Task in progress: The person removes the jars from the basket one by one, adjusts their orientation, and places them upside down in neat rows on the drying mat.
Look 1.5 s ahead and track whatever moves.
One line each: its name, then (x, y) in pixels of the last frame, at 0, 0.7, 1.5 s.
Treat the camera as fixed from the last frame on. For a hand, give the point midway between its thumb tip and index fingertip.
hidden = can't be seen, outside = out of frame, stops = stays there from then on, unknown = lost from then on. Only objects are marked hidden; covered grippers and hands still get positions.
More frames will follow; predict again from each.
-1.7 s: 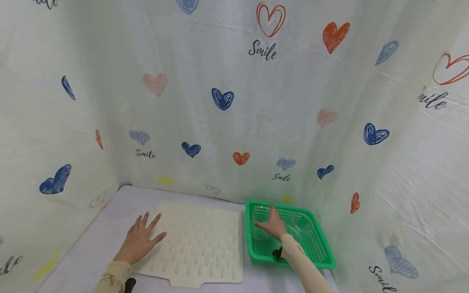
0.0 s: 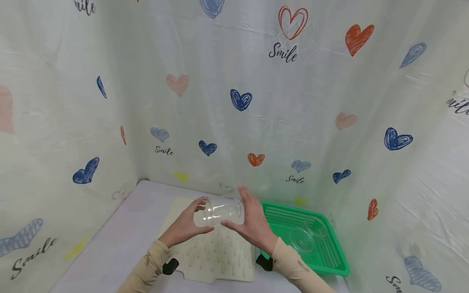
clear plastic jar: (219, 212) (210, 216) (188, 195)
left hand: (207, 215) (192, 221) (162, 270)
right hand: (227, 207) (225, 208) (184, 194)

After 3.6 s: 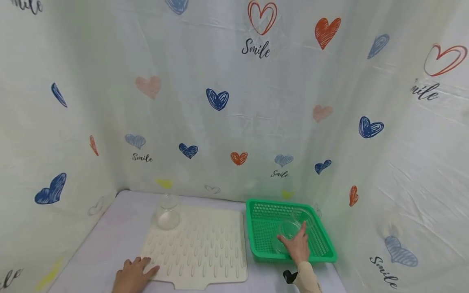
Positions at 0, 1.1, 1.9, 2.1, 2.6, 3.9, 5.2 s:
clear plastic jar: (288, 234) (281, 220) (247, 223) (242, 224) (220, 224) (211, 214) (201, 213)
left hand: (151, 277) (154, 256) (221, 225) (224, 228) (213, 223) (181, 236) (154, 278)
right hand: (291, 231) (282, 217) (226, 230) (220, 238) (226, 224) (229, 205) (199, 206)

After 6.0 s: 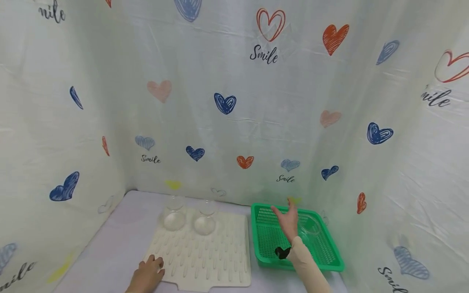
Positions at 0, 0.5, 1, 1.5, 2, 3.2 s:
clear plastic jar: (307, 230) (305, 232) (304, 232) (298, 223) (269, 218) (235, 228)
left hand: (160, 275) (160, 275) (158, 275) (160, 271) (192, 233) (225, 226)
right hand: (279, 204) (311, 222) (311, 223) (301, 212) (267, 209) (233, 230)

